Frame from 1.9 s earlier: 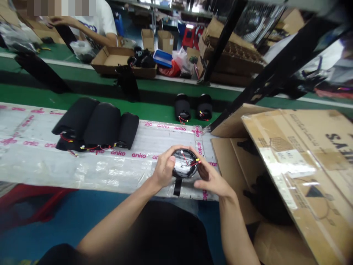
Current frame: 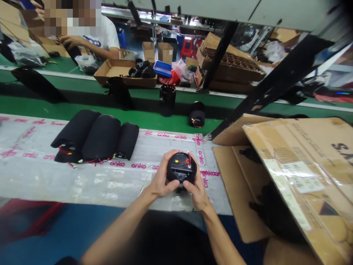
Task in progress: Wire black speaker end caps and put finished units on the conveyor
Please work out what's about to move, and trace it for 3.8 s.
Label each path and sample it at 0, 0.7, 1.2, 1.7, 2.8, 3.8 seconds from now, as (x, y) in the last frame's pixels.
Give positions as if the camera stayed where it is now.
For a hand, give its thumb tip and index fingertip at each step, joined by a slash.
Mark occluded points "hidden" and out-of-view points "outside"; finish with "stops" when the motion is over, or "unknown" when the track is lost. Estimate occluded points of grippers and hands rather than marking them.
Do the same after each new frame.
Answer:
black cylindrical speaker with wires: (181, 171) (182, 177) (182, 180) (184, 181) (182, 179) (181, 183)
left hand: (180, 186)/(177, 154) (177, 182)/(173, 163) (180, 190)/(173, 169) (179, 191)/(176, 190) (187, 170)/(190, 160) (173, 166)/(170, 174)
right hand: (182, 184)/(187, 156) (185, 185)/(193, 164) (187, 191)/(183, 191) (189, 190)/(187, 190) (191, 166)/(193, 168) (189, 164)/(190, 168)

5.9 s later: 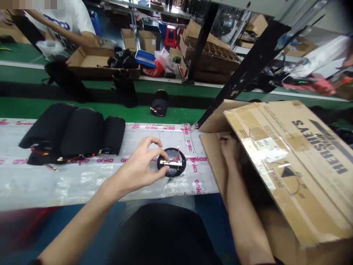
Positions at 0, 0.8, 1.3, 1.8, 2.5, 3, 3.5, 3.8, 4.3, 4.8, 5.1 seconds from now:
black cylindrical speaker with wires: (172, 162) (178, 163) (179, 164) (179, 164) (174, 164) stops
black end cap with strap: hidden (199, 154) (202, 153) (201, 158) (194, 158) (191, 161) (173, 162) stops
left hand: (166, 165)/(167, 161) (186, 158)/(184, 159) (186, 155)/(187, 156) (185, 154)/(188, 155) (180, 156)/(181, 154) (177, 159)/(178, 161) (165, 156)/(170, 148) (165, 155)/(171, 149) (159, 157)/(164, 154) (161, 153)/(167, 151) (161, 154)/(175, 147)
right hand: (220, 139)/(215, 139) (194, 156)/(197, 143) (208, 162)/(205, 138) (203, 169)/(198, 144) (198, 168)/(197, 141) (185, 175)/(187, 142) (165, 180)/(173, 144) (186, 160)/(188, 146) (184, 164)/(183, 157) (185, 161)/(184, 156) (185, 160)/(184, 153)

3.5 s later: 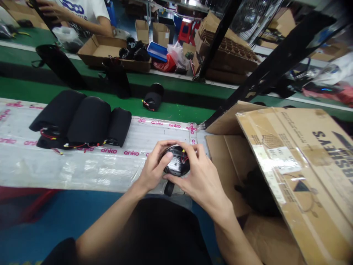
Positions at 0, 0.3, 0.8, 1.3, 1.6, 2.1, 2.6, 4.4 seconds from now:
black cylindrical speaker with wires: (175, 162) (177, 162) (177, 161) (178, 160) (179, 161) (177, 161) (178, 160) (173, 86)
black cylindrical speaker with wires: (154, 96) (154, 96) (154, 96) (154, 96) (154, 96) (154, 96) (154, 96) (134, 79)
black end cap with strap: (176, 160) (177, 160) (179, 160) (182, 158) (182, 159) (178, 160) (179, 160) (174, 74)
left hand: (170, 153)/(175, 145) (169, 152)/(176, 147) (163, 154)/(168, 151) (165, 150)/(171, 148) (165, 151)/(179, 146) (166, 151)/(179, 146) (166, 151)/(179, 146) (147, 92)/(141, 65)
right hand: (167, 177)/(179, 142) (190, 160)/(193, 145) (188, 163)/(187, 156) (189, 161)/(188, 156) (189, 160)/(189, 153) (179, 176)/(187, 151) (181, 175)/(186, 151) (169, 87)/(172, 85)

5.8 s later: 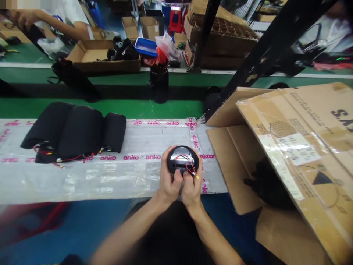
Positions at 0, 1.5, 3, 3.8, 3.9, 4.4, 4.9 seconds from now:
black cylindrical speaker with wires: (183, 162) (182, 167) (173, 172) (182, 167) (183, 168) (180, 168) (182, 175)
left hand: (179, 168)/(173, 148) (180, 175)/(181, 173) (174, 155)/(180, 147) unknown
right hand: (185, 170)/(190, 150) (192, 173)/(190, 175) (197, 177)/(189, 176) (194, 157)/(203, 170) (194, 157)/(201, 170) (195, 159)/(195, 170) (192, 170)/(186, 154)

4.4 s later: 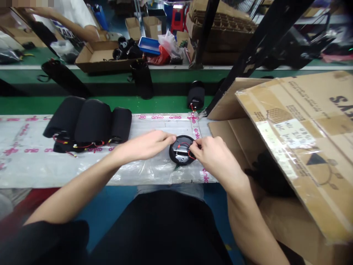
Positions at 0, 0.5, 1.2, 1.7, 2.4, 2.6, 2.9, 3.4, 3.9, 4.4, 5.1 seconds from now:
black cylindrical speaker with wires: (182, 150) (183, 159) (187, 151) (177, 145) (182, 149) (183, 151) (183, 148) (182, 148) (179, 149) (183, 150) (176, 147)
black end cap with strap: hidden hidden hidden (211, 143) (201, 146) (205, 151) (212, 146) (204, 142) (202, 139) (202, 142) (197, 140)
left hand: (180, 136)/(171, 150) (176, 149)/(181, 145) (184, 151)/(188, 133) (180, 159)/(167, 133) (188, 149)/(187, 148) (189, 149)/(187, 149) (188, 144)/(187, 145) (188, 141)/(190, 143) (183, 139)/(186, 139) (188, 141)/(191, 140) (185, 148)/(184, 146)
right hand: (197, 146)/(197, 157) (194, 156)/(188, 143) (239, 169)/(245, 159) (199, 159)/(197, 160) (204, 144)/(199, 138) (221, 151)/(201, 148) (223, 156)/(215, 132) (206, 157)/(207, 127) (205, 146)/(205, 125) (201, 153)/(205, 126) (192, 153)/(199, 124)

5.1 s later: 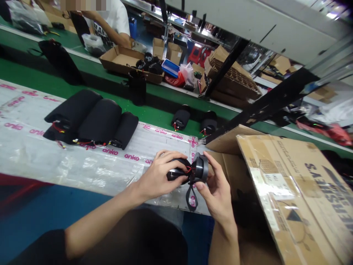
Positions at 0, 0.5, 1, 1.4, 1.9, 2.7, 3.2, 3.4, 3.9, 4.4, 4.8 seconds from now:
black end cap with strap: (200, 169) (192, 169) (180, 168) (190, 173) (188, 174) (181, 169) stops
left hand: (186, 173)/(185, 171) (180, 168)/(184, 166) (168, 159)/(175, 154) (176, 171)/(179, 171) (178, 174)/(183, 165) (172, 164)/(181, 153) (172, 159)/(178, 156) (170, 159)/(177, 157) (172, 158)/(173, 158) (172, 158)/(172, 158) (175, 159)/(181, 158)
right hand: (194, 181)/(204, 154) (182, 183)/(197, 153) (170, 180)/(183, 155) (179, 189)/(193, 159) (182, 189)/(193, 159) (177, 181)/(189, 156) (201, 171)/(194, 162) (192, 174)/(195, 163) (189, 174)/(196, 163) (191, 168)/(194, 163) (193, 170)/(193, 166)

